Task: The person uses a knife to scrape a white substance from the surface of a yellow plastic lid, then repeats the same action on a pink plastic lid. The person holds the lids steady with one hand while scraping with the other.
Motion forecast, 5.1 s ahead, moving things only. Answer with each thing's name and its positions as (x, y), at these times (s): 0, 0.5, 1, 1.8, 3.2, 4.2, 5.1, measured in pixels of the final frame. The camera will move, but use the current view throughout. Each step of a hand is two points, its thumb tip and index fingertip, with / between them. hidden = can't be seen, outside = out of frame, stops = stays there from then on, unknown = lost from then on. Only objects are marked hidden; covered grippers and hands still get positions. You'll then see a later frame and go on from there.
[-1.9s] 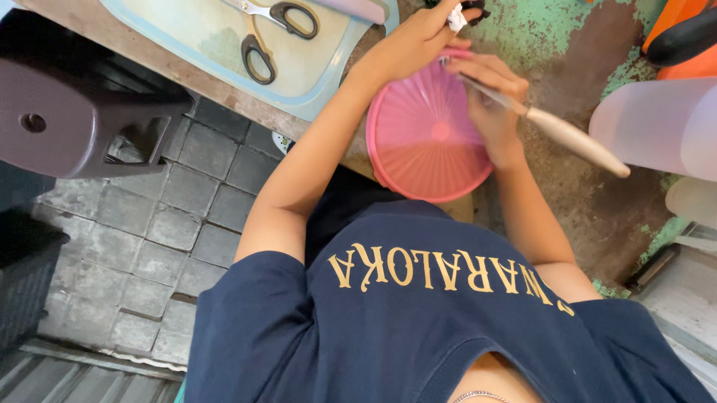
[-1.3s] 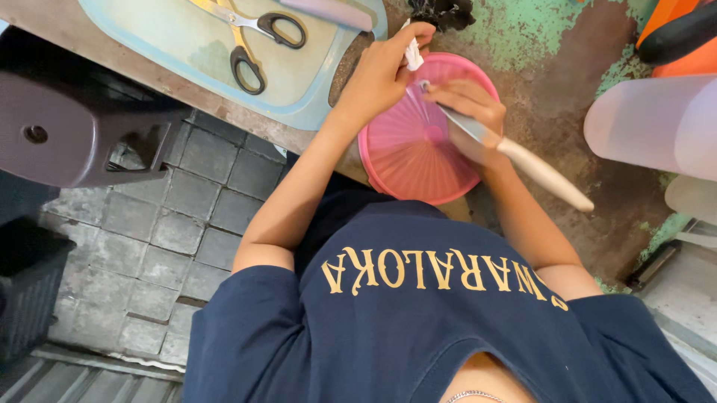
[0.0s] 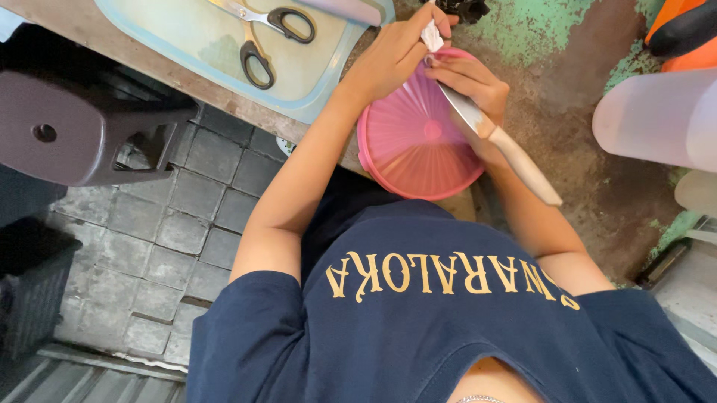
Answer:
pink round plastic lid: (429, 127) (430, 126) (431, 130) (435, 133) (439, 133) (435, 135) (454, 110)
knife with cream handle: (494, 134) (499, 170) (504, 171) (484, 160) (487, 151) (531, 181) (510, 179)
crumpled white tissue: (431, 36) (434, 39) (437, 41) (440, 44) (445, 40) (446, 43) (417, 56)
small white tissue wad: (428, 62) (428, 96) (424, 104) (413, 92) (399, 101) (432, 133) (451, 99)
left hand: (426, 38)/(443, 28) (424, 42)/(446, 29) (432, 46)/(444, 33) (432, 47)/(447, 39) (439, 39)/(451, 32) (445, 45)/(452, 40) (414, 63)/(421, 48)
right hand: (440, 87)/(433, 74) (440, 124)/(433, 107) (441, 140)/(432, 114) (425, 119)/(417, 100) (418, 122)/(406, 107) (451, 150)/(441, 139) (466, 118)/(461, 101)

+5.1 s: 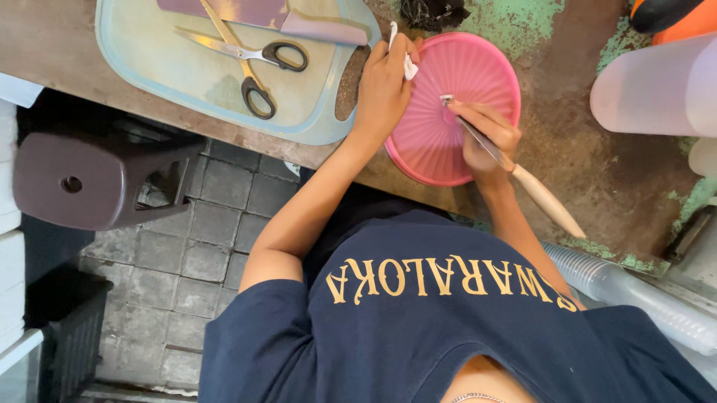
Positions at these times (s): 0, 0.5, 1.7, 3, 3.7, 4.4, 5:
knife with cream handle: (515, 169) (559, 123) (555, 136) (535, 65) (546, 63) (550, 57) (539, 54)
small white tissue wad: (446, 100) (451, 73) (451, 102) (435, 45) (436, 60) (436, 56) (422, 55)
right hand: (463, 116)/(456, 101) (477, 70)/(476, 60) (472, 107)/(466, 98) (456, 49)/(444, 40) (454, 60)/(450, 57) (460, 58)/(450, 47) (447, 56)/(434, 46)

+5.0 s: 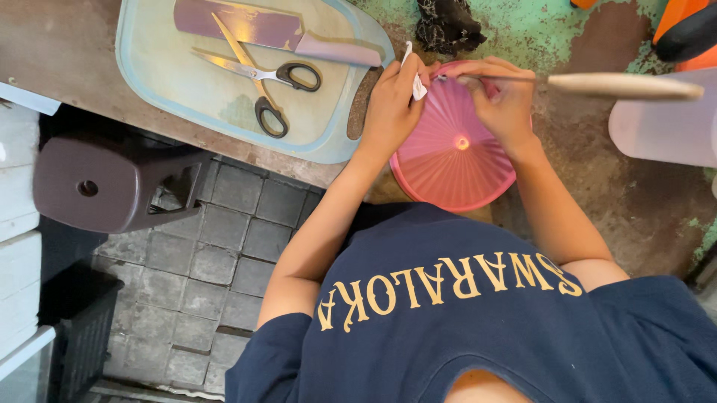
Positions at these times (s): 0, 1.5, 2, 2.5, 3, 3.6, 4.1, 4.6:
pink round plastic lid: (459, 138) (449, 141) (447, 141) (458, 135) (449, 130) stops
knife with cream handle: (558, 82) (549, 159) (550, 118) (552, 83) (566, 91) (538, 109) (570, 125) (551, 79)
crumpled white tissue: (418, 85) (420, 85) (419, 84) (420, 88) (424, 62) (426, 62) (417, 57) (420, 58)
small white tissue wad: (441, 77) (443, 120) (436, 101) (436, 81) (448, 77) (438, 73) (446, 124) (435, 68)
left hand: (421, 87)/(422, 79) (417, 94)/(423, 76) (416, 92)/(420, 75) (412, 96)/(421, 73) (428, 63)/(427, 32) (415, 67)/(425, 44) (418, 60)/(420, 20) (414, 63)/(424, 38)
right hand: (465, 78)/(453, 69) (467, 129)/(455, 125) (463, 103)/(446, 96) (455, 83)/(444, 75) (472, 80)/(462, 72) (461, 83)/(446, 77) (475, 124)/(461, 118) (465, 74)/(448, 69)

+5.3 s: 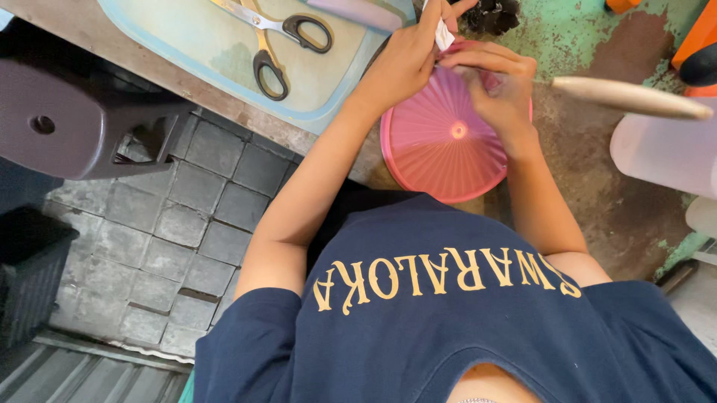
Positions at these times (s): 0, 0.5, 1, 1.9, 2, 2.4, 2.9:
knife with cream handle: (562, 85) (590, 82) (573, 105) (564, 114) (568, 130) (566, 142) (567, 144)
crumpled white tissue: (444, 36) (442, 35) (445, 38) (444, 33) (440, 38) (419, 70) (421, 70)
small white tissue wad: (455, 86) (455, 109) (449, 79) (439, 82) (445, 96) (452, 87) (452, 95)
left hand: (433, 43)/(450, 11) (434, 42)/(454, 6) (439, 43)/(451, 17) (443, 37)/outside (437, 41)/outside (418, 67)/(414, 54) (422, 71)/(420, 53)
right hand: (464, 70)/(449, 58) (480, 102)/(477, 97) (480, 85)/(465, 78) (472, 87)/(457, 79) (473, 102)/(462, 93) (474, 98)/(467, 89) (476, 104)/(469, 97)

